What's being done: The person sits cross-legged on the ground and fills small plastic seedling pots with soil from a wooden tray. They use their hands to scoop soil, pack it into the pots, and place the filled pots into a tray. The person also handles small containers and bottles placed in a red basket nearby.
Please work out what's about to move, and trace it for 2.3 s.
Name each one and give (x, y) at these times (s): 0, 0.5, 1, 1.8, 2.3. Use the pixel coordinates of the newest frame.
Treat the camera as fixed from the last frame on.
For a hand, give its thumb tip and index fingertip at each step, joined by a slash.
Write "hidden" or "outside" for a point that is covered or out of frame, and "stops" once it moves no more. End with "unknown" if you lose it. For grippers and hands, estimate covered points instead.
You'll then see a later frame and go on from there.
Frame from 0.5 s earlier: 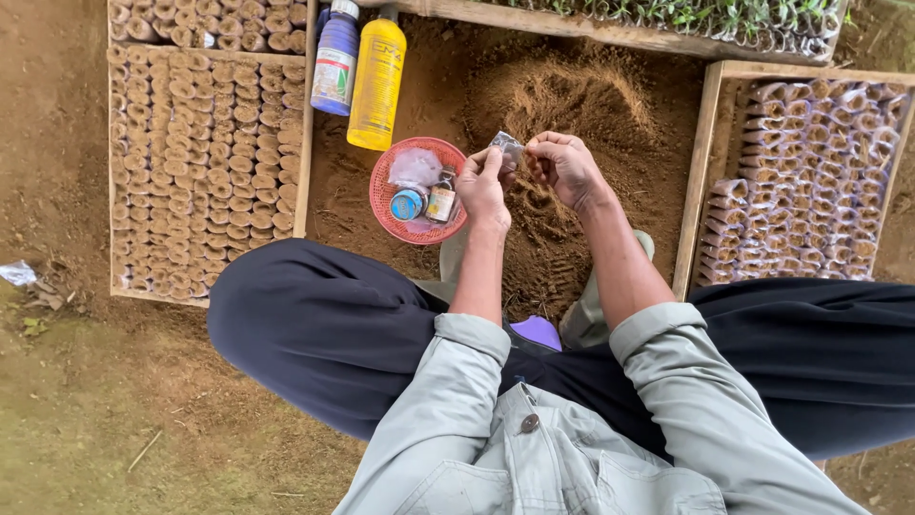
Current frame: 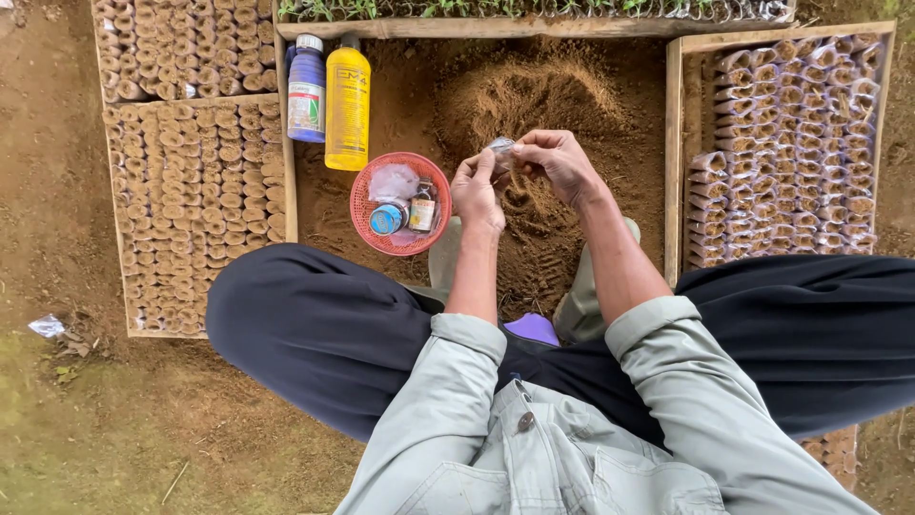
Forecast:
small clear plastic seedling bag: (502, 152) (510, 156) (510, 158) (505, 165) (479, 166)
left hand: (486, 149)/(485, 158) (493, 148)/(495, 153) (493, 152)/(500, 162) (493, 154)/(500, 161) (464, 160)/(477, 167)
right hand: (513, 145)/(515, 149) (522, 143)/(522, 146) (517, 155)/(520, 150) (516, 157)/(512, 149) (510, 191)/(517, 169)

